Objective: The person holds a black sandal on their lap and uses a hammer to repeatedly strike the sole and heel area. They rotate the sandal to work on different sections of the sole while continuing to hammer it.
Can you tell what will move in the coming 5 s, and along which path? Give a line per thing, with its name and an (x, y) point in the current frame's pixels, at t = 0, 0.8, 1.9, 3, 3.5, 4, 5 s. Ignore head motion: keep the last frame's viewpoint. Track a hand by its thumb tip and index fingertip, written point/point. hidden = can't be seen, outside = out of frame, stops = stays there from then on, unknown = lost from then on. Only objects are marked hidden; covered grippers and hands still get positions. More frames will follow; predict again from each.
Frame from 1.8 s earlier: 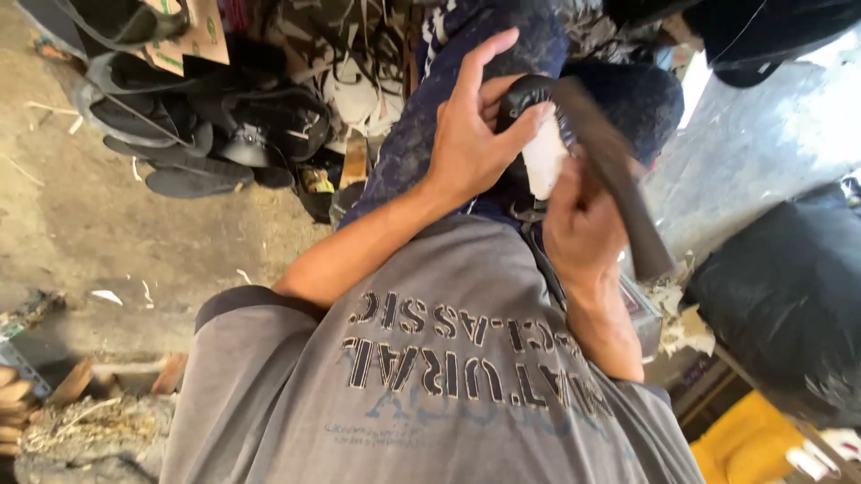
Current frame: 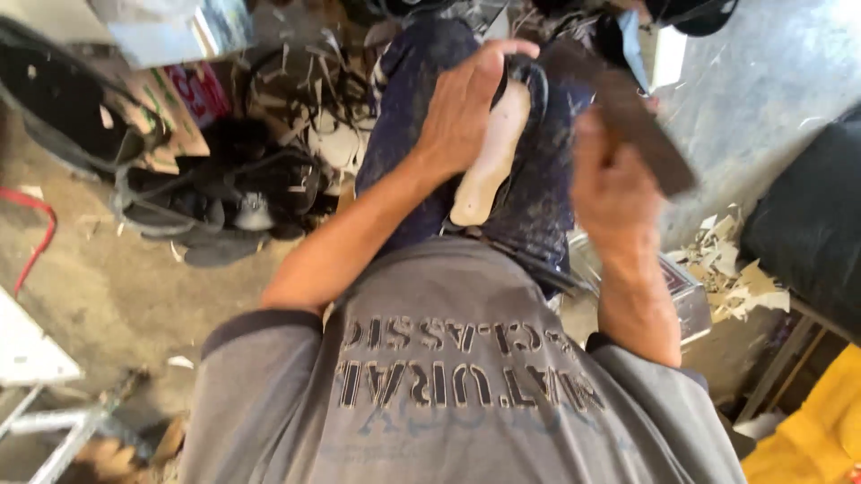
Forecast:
black sandal on a wooden last: (500, 141) (499, 251) (519, 204) (525, 152) (523, 140) (549, 153) (556, 162)
rusty cobbler's hammer: (622, 118) (646, 267) hidden hidden hidden hidden hidden
black-handled metal pincers: (525, 258) (525, 258) (525, 258) (556, 193) (568, 231) (562, 195) (568, 211)
left hand: (494, 63)/(532, 54) (519, 255)/(509, 186) (535, 262)/(547, 229) (509, 126)/(501, 126) (523, 153)/(525, 90) (548, 176)/(568, 119) (553, 187)/(577, 155)
right hand: (585, 116)/(593, 120) (608, 278)/(606, 252) unknown

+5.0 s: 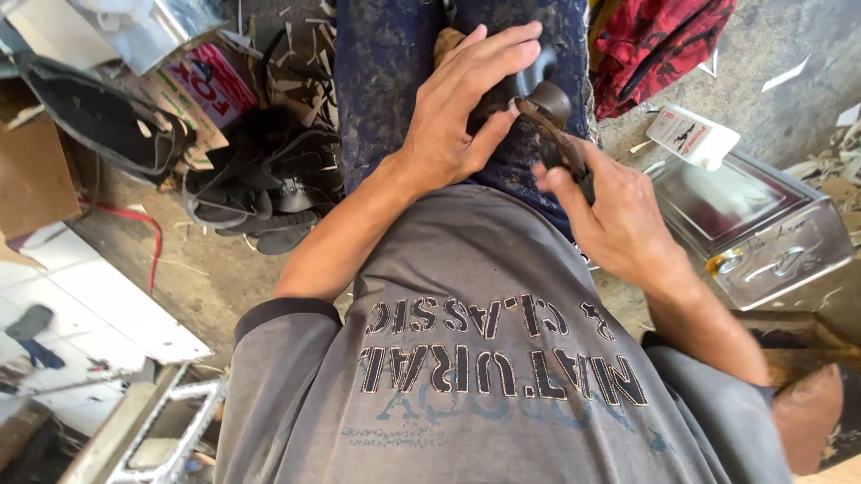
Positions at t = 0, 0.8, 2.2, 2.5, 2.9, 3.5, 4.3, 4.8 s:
black sandal on a wooden last: (509, 70) (495, 53) (457, 74) (453, 70) (471, 86) (455, 85) (441, 102) (447, 81)
black-handled metal pincers: (554, 132) (523, 114) (493, 117) (498, 107) (497, 141) (489, 137) (471, 158) (506, 216)
left hand: (515, 103)/(529, 53) (501, 87)/(508, 16) (444, 61)/(437, 81) (438, 61)/(445, 72) (457, 85)/(462, 86) (445, 80)/(437, 92) (452, 112)/(465, 96) (461, 93)/(444, 14)
right hand: (554, 171)/(550, 145) (525, 158)/(527, 156) (519, 141)/(517, 123) (529, 130)/(536, 122) (532, 162)/(532, 138) (520, 143)/(517, 117) (485, 160)/(500, 171) unknown

